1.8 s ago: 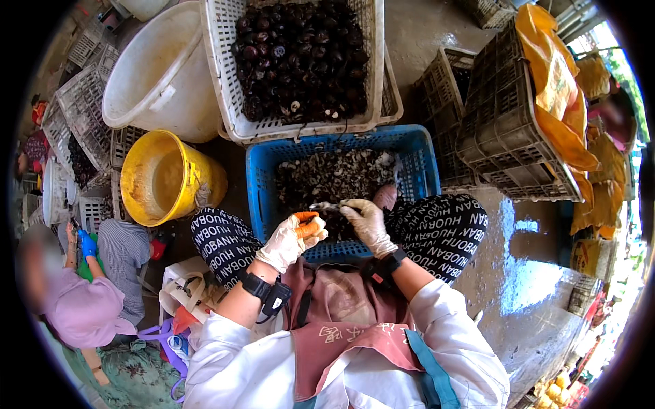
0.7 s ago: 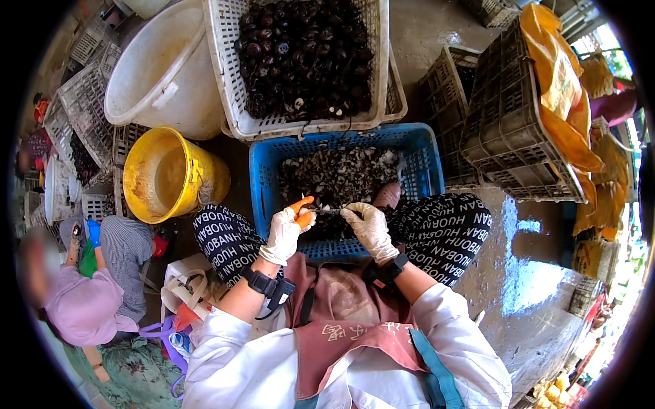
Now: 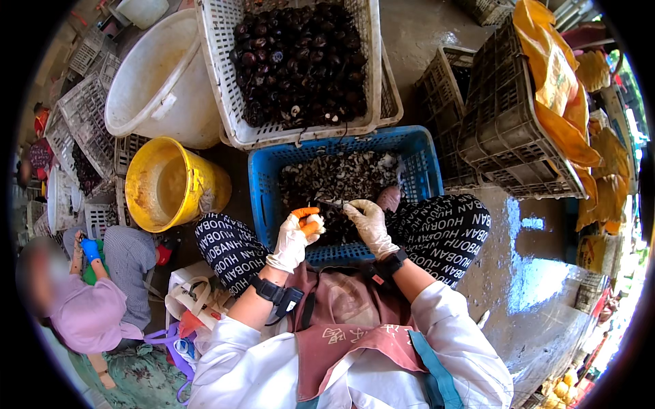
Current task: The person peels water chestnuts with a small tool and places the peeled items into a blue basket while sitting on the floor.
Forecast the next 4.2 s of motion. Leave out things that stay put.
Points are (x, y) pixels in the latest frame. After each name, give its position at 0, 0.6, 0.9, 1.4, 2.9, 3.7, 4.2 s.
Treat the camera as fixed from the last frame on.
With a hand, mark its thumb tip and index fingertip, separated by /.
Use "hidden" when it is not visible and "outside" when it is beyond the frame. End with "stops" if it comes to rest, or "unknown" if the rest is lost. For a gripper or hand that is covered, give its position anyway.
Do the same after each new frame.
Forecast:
small metal peeling knife: (334, 203) (337, 202) (337, 201) (335, 209) (344, 193) (327, 187) (322, 215)
round water chestnut: hidden hidden hidden hidden hidden (302, 189) (309, 221)
left hand: (315, 221)/(314, 210) (306, 219)/(316, 213) (310, 221)/(317, 208) (318, 225)/(304, 196) (251, 72)/(249, 58) (308, 199)/(309, 175) (322, 226)/(321, 214)
right hand: (345, 207)/(346, 206) (344, 208)/(346, 203) (346, 208)/(347, 202) (345, 213)/(347, 207) (352, 199)/(346, 206) (343, 195)/(342, 199) (334, 217)/(335, 211)

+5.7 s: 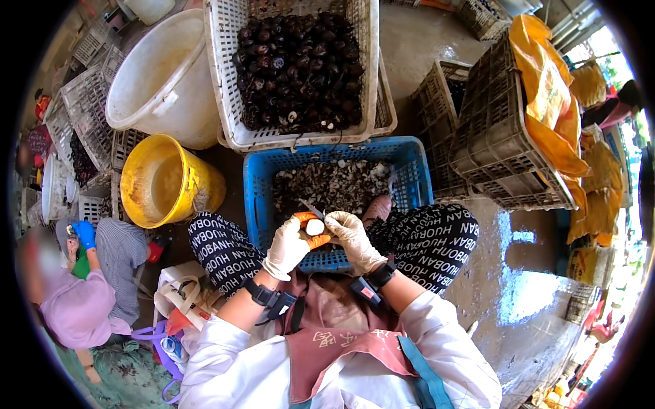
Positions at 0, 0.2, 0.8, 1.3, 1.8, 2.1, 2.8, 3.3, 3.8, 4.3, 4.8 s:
small metal peeling knife: (316, 212) (318, 212) (322, 221) (318, 215) (308, 213) (319, 223) (323, 239) (313, 228) (318, 226) (336, 207) (332, 211)
round water chestnut: (314, 227) (307, 222) (299, 220) (305, 219) (297, 225) (293, 220) (299, 246) (305, 229) (310, 232) (305, 227) (307, 227)
left hand: (326, 238)/(318, 219) (318, 234)/(308, 213) (308, 228)/(298, 210) (319, 231)/(308, 213) (310, 235)/(306, 216) (306, 230)/(301, 208) (305, 257)/(311, 242) (316, 237)/(315, 221) (320, 244)/(315, 228) (314, 236)/(313, 219) (300, 227)/(309, 219)
right hand: (328, 218)/(325, 221) (333, 218)/(332, 217) (340, 226)/(344, 219) (331, 221)/(328, 226) (326, 220)/(325, 222) (337, 227)/(339, 223) (340, 234)/(339, 227) (327, 230)/(327, 225) (335, 226)/(337, 222) (348, 215)/(350, 210) (340, 219)/(342, 212)

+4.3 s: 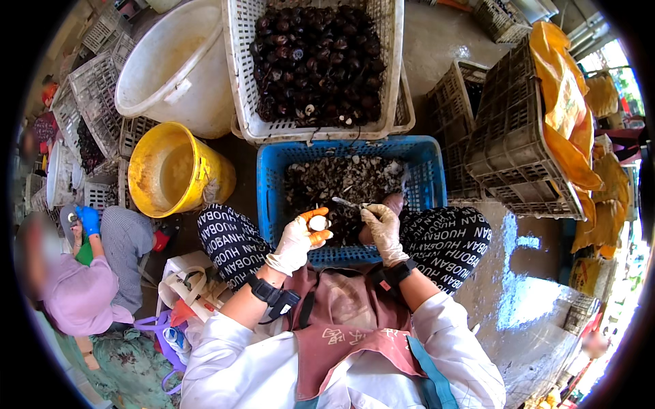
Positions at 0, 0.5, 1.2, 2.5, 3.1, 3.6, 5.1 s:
small metal peeling knife: (349, 203) (346, 207) (330, 216) (331, 219) (342, 227) (331, 217) (327, 221)
left hand: (327, 233)/(326, 215) (313, 223)/(322, 215) (318, 233)/(324, 223) (318, 228)/(323, 218) (331, 241)/(309, 202) (313, 220)/(323, 209) (318, 226)/(323, 217)
right hand: (361, 212)/(363, 207) (354, 216)/(356, 209) (348, 219)/(349, 212) (346, 222)/(347, 217) (346, 227)/(349, 224) (344, 222)/(348, 213) (343, 224)/(344, 216)

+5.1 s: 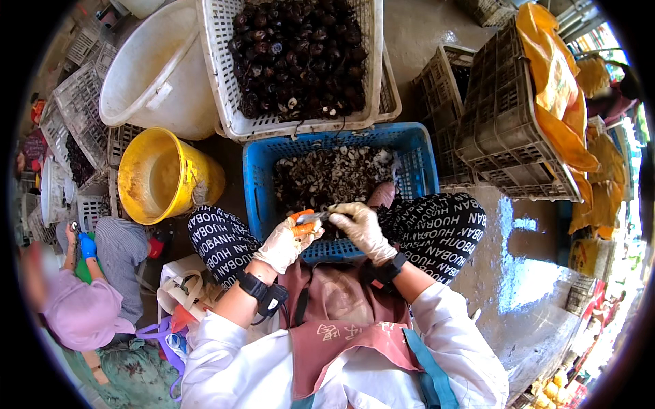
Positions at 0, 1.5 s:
small metal peeling knife: (316, 216) (333, 199)
round water chestnut: (312, 222) (303, 207)
left hand: (308, 222)/(312, 212) (298, 208)/(303, 198)
right hand: (334, 218)/(334, 210) (348, 203)/(350, 216)

